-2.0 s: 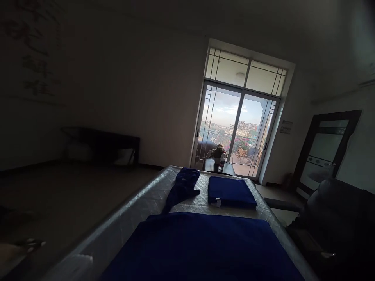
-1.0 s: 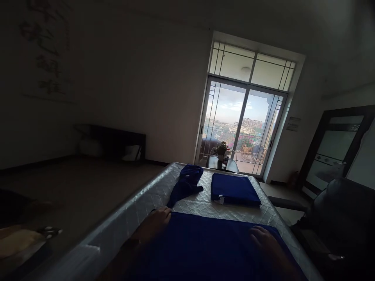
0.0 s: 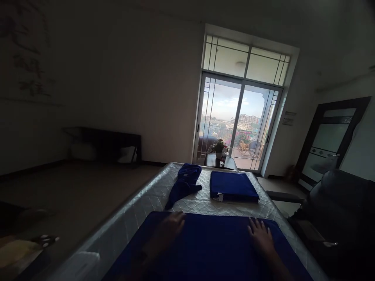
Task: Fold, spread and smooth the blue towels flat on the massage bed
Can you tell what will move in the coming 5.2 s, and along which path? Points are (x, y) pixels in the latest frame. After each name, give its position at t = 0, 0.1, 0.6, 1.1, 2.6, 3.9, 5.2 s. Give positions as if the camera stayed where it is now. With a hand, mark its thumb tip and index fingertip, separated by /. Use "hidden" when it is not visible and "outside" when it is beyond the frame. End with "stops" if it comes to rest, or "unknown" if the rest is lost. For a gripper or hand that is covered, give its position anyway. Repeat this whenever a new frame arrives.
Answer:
blue towel: (211, 248) (212, 247) (210, 246) (212, 250) (212, 245) (206, 268) (212, 253)
left hand: (182, 220)/(186, 215) (201, 232)/(205, 224) (197, 225)/(199, 216) (163, 220)/(166, 210) (216, 231)/(218, 223) (160, 219)/(154, 210) unknown
right hand: (250, 228)/(248, 221) (243, 228)/(239, 221) (233, 227)/(234, 217) (264, 229)/(263, 222) (225, 230)/(221, 219) (265, 228)/(268, 219) (248, 226)/(246, 217)

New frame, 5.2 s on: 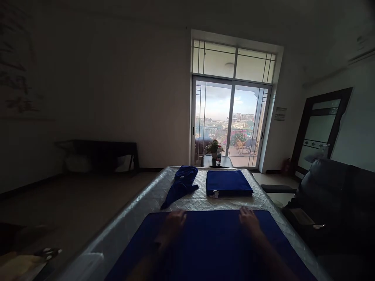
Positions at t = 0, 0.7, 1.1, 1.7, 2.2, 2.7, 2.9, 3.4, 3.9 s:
blue towel: (210, 245) (209, 249) (209, 250) (207, 254) (209, 255) (210, 253) (210, 251) (209, 254) (207, 254)
right hand: (241, 217)/(239, 209) (214, 221)/(214, 211) (220, 218)/(222, 210) (259, 215)/(261, 209) (262, 215)/(266, 209) (243, 215)/(244, 207) (216, 220)/(216, 210) (216, 220)/(217, 211) (262, 219)/(259, 214)

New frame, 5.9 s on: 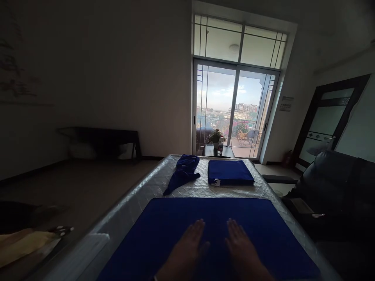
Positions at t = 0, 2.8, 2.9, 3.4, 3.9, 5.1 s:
blue towel: (211, 237) (212, 236) (213, 235) (212, 233) (212, 233) (210, 229)
right hand: (229, 241)/(228, 225) (256, 229)/(254, 217) (222, 222)/(224, 210) (237, 221)/(240, 211) (272, 221)/(271, 214) (258, 208)/(256, 203)

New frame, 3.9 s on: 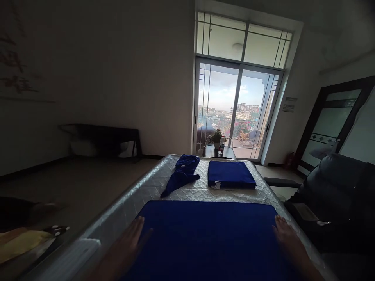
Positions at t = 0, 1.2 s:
left hand: (147, 233)/(149, 218) (170, 208)/(164, 199)
right hand: (275, 228)/(273, 220) (259, 213)/(257, 207)

